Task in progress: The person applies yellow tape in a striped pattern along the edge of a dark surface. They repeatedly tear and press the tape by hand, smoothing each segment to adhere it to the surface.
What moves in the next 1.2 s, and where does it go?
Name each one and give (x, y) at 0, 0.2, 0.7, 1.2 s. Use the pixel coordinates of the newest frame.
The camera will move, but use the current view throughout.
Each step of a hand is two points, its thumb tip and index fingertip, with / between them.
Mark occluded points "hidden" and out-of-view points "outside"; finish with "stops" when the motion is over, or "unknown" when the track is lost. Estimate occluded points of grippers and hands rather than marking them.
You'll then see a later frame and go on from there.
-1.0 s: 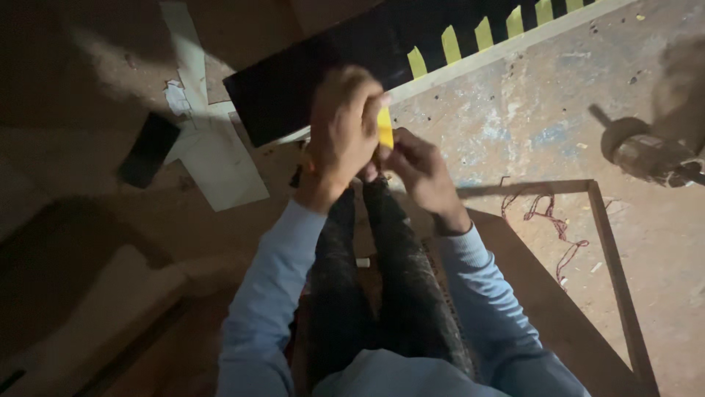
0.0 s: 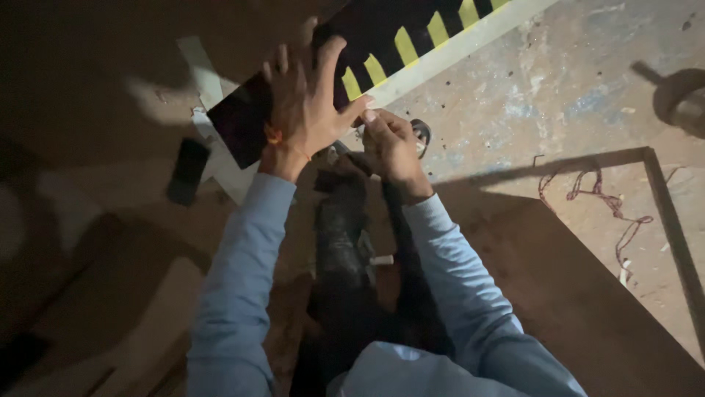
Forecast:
roll of yellow tape: (349, 143) (349, 144) (334, 191) (389, 170)
left hand: (366, 99)/(335, 38) (363, 98)/(332, 36) (405, 94)/(374, 29) (371, 18)/outside
right hand: (371, 112)/(366, 132) (364, 110)/(362, 129) (347, 169)/(339, 183) (400, 160)/(390, 163)

